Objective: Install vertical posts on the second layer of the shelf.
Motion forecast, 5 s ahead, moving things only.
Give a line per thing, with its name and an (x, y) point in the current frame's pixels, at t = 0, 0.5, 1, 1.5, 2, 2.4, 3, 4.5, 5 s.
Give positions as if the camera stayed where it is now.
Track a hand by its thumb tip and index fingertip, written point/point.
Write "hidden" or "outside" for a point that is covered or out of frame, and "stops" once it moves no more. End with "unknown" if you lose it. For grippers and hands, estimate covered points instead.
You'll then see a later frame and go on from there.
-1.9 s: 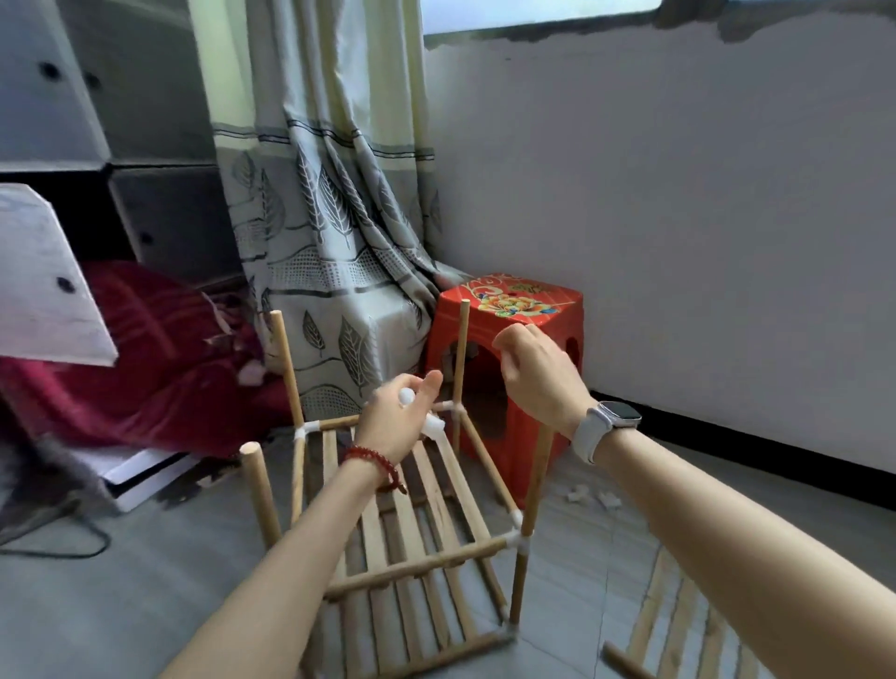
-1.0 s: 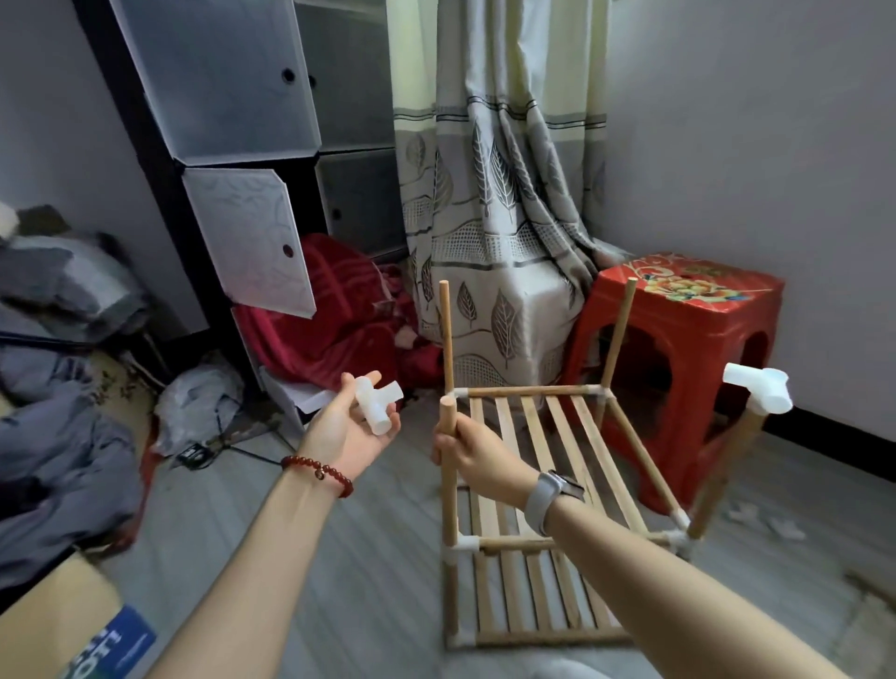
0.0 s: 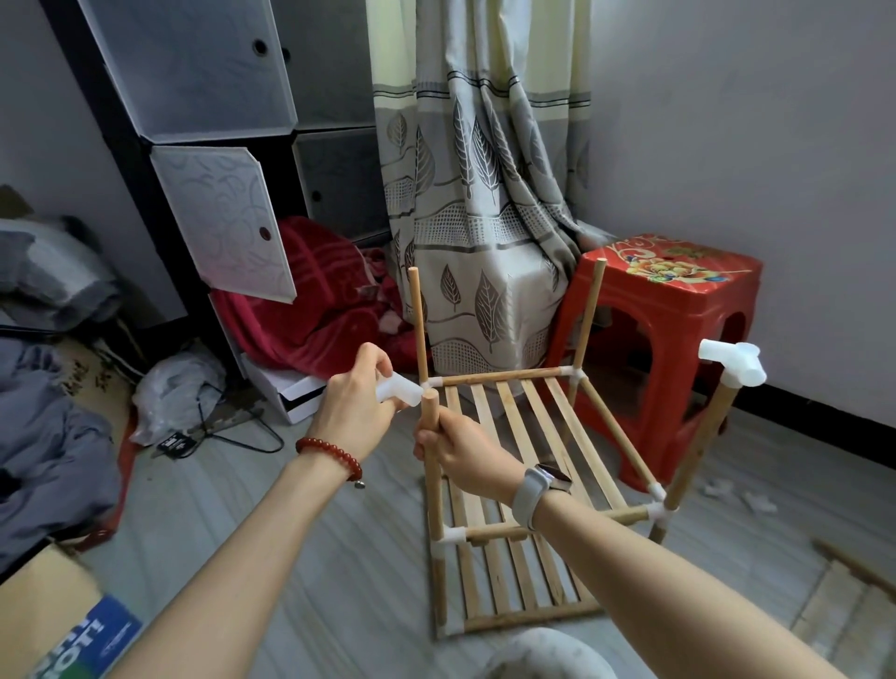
wooden shelf frame with posts: (529, 483) (528, 483) (528, 485) (528, 479) (528, 477) (538, 481) (543, 481) (567, 481) (550, 460)
white plastic corner connector: (735, 361) (735, 361) (735, 361) (735, 361) (735, 361) (735, 361) (780, 290) (736, 269) (736, 269)
white plastic corner connector: (398, 389) (414, 388) (417, 371) (439, 386) (441, 390) (477, 398) (761, 414) (844, 398) (844, 398)
left hand: (400, 393)/(385, 370) (401, 384)/(422, 343) (447, 381)/(433, 355) (471, 345)/(460, 383) (436, 343)/(444, 365) (467, 356)/(482, 375) (726, 381)/(713, 404) (757, 408)/(776, 367) (598, 516)/(600, 494)
right hand: (419, 429)/(416, 437) (418, 427)/(416, 435) (416, 429)/(417, 438) (414, 432)/(411, 440) (412, 439)/(412, 444) (448, 448)/(441, 457) (698, 473)/(692, 475) (747, 480)/(754, 478) (711, 527)/(706, 526)

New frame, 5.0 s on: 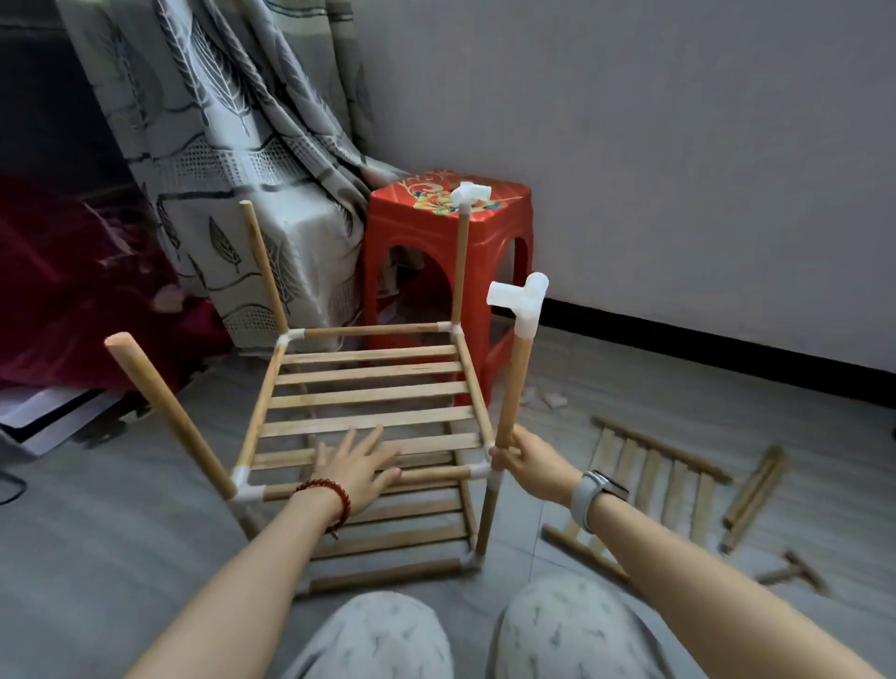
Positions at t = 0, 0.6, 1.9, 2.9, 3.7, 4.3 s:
wooden shelf frame with posts: (367, 420) (299, 454) (325, 445) (325, 445) (325, 445) (317, 455)
white plastic corner connector: (554, 400) (554, 400) hidden (550, 460) (366, 347) (181, 374)
white plastic corner connector: (528, 396) (528, 396) (528, 396) (541, 453) (306, 431) (18, 502)
left hand: (395, 467)/(400, 443) (325, 482)/(326, 458) (517, 491)/(501, 443) (543, 452)/(550, 458) (275, 396)/(302, 408) (1, 422)/(23, 432)
right hand: (487, 446)/(485, 447) (427, 464)/(420, 464) (531, 402)/(539, 382) (551, 449)/(548, 440) (369, 356)/(370, 332) (173, 369)/(170, 369)

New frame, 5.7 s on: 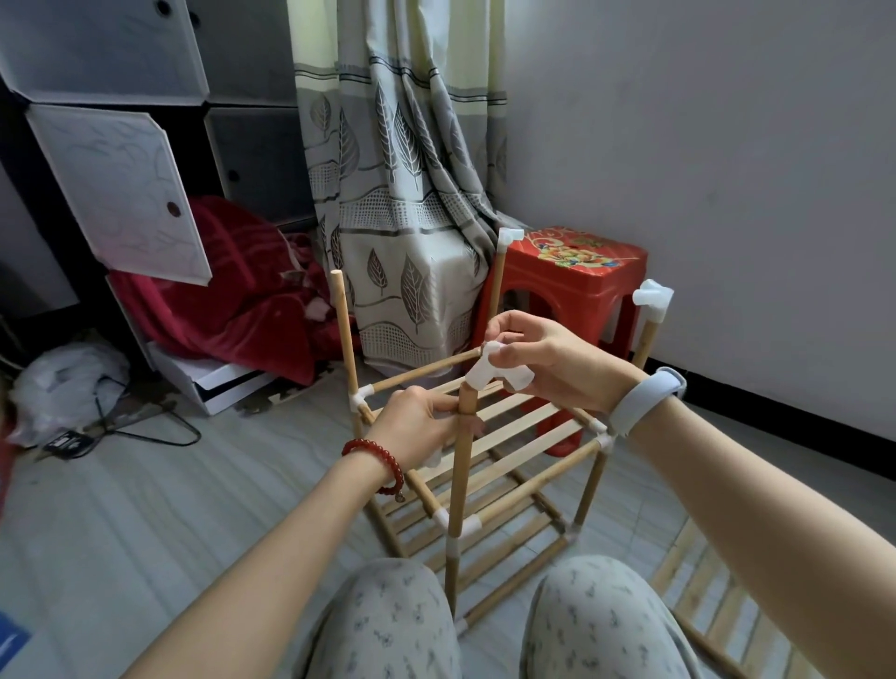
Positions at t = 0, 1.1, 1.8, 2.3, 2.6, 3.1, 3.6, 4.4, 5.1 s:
wooden shelf frame with posts: (476, 462) (477, 465) (510, 452) (518, 476) (503, 467) (511, 463) (535, 470) (541, 470) (532, 464)
white plastic corner connector: (494, 368) (479, 378) (690, 394) (769, 387) stops
white plastic corner connector: hidden hidden hidden (446, 366) (417, 347) (440, 311) (453, 336) (474, 336) (442, 341)
left hand: (481, 414)/(489, 423) (480, 427)/(487, 433) (671, 420)/(657, 437) (412, 314)/(435, 344) (379, 312)/(408, 332) (397, 333)/(396, 319) (439, 373)/(451, 379) (449, 368)/(457, 381) (450, 377)/(456, 388)
right hand: (482, 363)/(484, 346) (469, 340)/(466, 367) (702, 338)/(694, 359) (445, 364)/(453, 352) (419, 348)/(422, 334) (446, 319)/(438, 299) (462, 336)/(451, 311) (478, 338)/(469, 311) (451, 349)/(439, 331)

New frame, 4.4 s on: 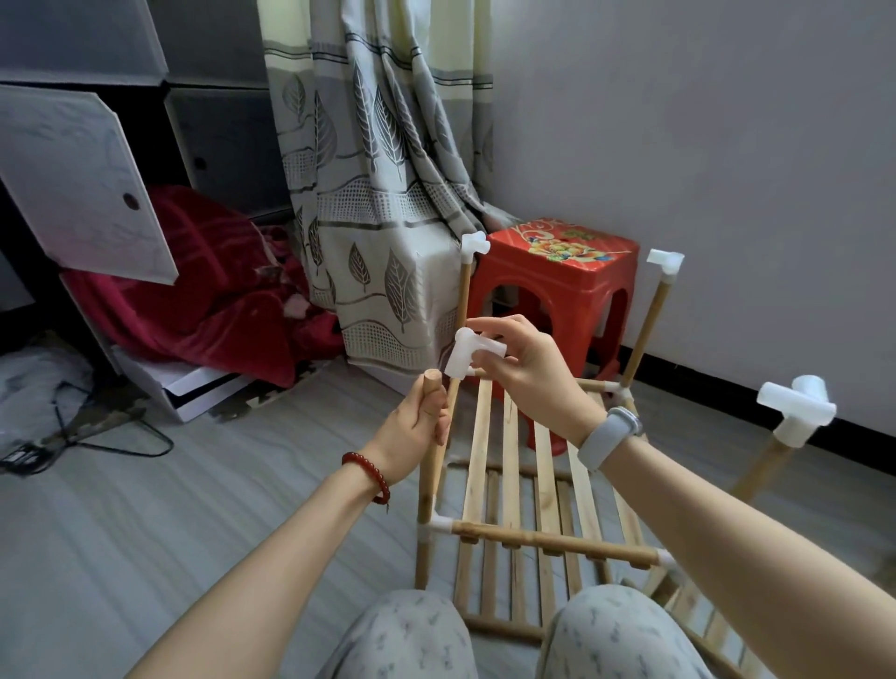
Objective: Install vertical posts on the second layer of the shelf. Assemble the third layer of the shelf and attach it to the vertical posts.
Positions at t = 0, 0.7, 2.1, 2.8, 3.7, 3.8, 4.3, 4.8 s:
wooden shelf frame with posts: (539, 483) (531, 479) (526, 468) stops
white plastic corner connector: (470, 350) (435, 358) (437, 362) (434, 364) (439, 374) (441, 370) (452, 361) (452, 361)
left hand: (442, 383)/(451, 397) (444, 394)/(450, 405) (423, 355)/(443, 346) (420, 350)/(438, 348) (457, 363)/(462, 358) (472, 354)/(475, 343) outside (805, 629)/(797, 609)
right hand: (473, 350)/(463, 319) (444, 363)/(430, 343) (450, 364)/(450, 367) (443, 361)/(450, 370) (506, 366)/(492, 351) (526, 365)/(511, 356) outside outside

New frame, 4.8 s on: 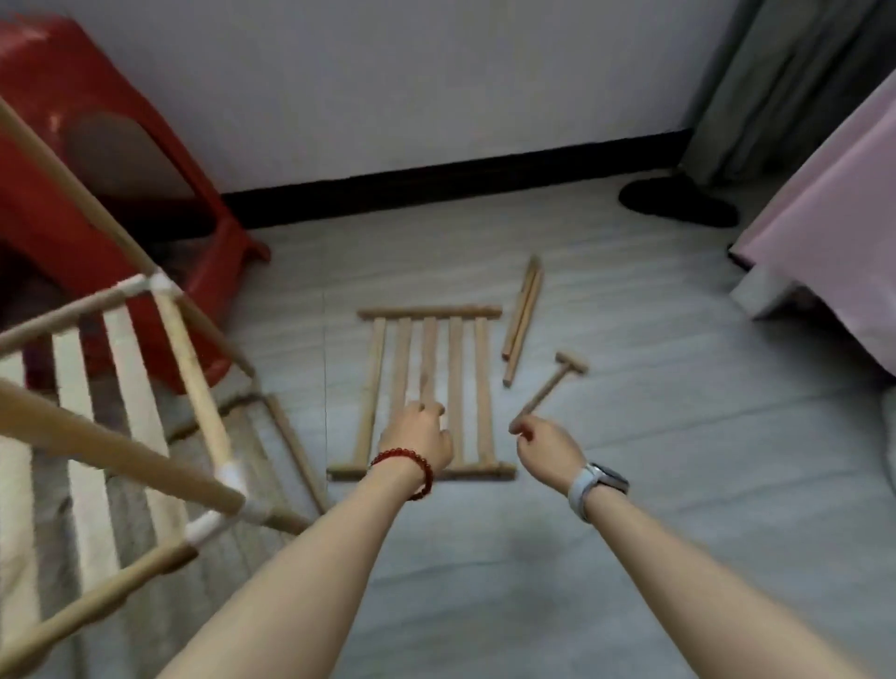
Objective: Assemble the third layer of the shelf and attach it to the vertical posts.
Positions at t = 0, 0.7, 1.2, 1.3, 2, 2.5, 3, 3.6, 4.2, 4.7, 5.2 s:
wooden shelf frame with posts: (112, 448) (112, 448) (112, 448) (112, 448) (112, 448) (54, 522) (34, 543) (7, 565) stops
slatted wooden shelf panel: (427, 385) (425, 366) (408, 262) (410, 181) hidden hidden hidden outside outside outside outside
white plastic corner connector: outside outside outside outside outside outside (27, 81) outside stops
left hand: (442, 427)/(440, 406) (424, 422)/(419, 401) (443, 304)/(449, 299) (427, 262)/(445, 262) unknown
right hand: (522, 435)/(508, 428) (473, 411)/(456, 401) (551, 326)/(525, 309) (586, 284)/(554, 254) unknown

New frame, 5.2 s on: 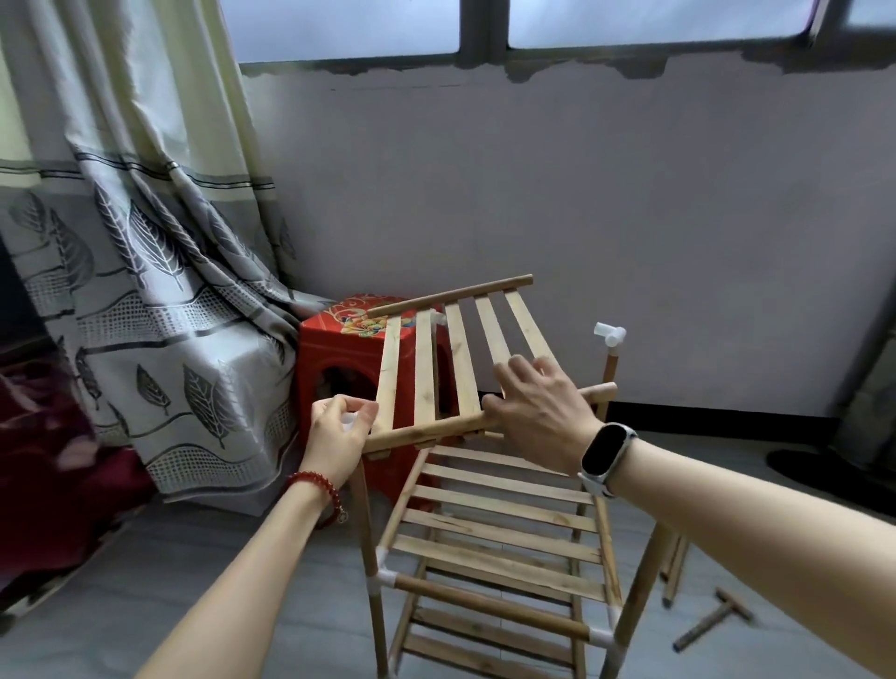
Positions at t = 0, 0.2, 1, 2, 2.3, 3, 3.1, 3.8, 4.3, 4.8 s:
wooden shelf frame with posts: (497, 546) (497, 546) (497, 554) (520, 607) stops
slatted wooden shelf panel: (459, 361) (455, 373) (497, 357) (556, 405) (549, 421) (538, 459) (541, 458) (517, 494) (509, 493) (527, 500)
white plastic corner connector: (349, 417) (356, 417) (336, 455) (379, 490) (374, 495) (373, 500) (379, 500) (366, 500) (373, 498) (355, 489)
left hand: (372, 401)/(369, 410) (366, 414)/(356, 408) (346, 456)/(349, 450) (395, 501)/(411, 486) (388, 511)/(410, 497) (389, 487)/(411, 459) (384, 474)/(414, 462) (360, 441)/(389, 438) (361, 460)/(394, 449) (467, 434)/(469, 424)
right hand: (492, 411)/(485, 400) (459, 449)/(448, 430) (494, 418)/(502, 398) (558, 468)/(577, 464) (548, 489)/(572, 487) (548, 497)/(568, 499) (550, 494)/(567, 495) (515, 491)/(539, 481) (515, 495)/(540, 486) (570, 473)/(551, 440)

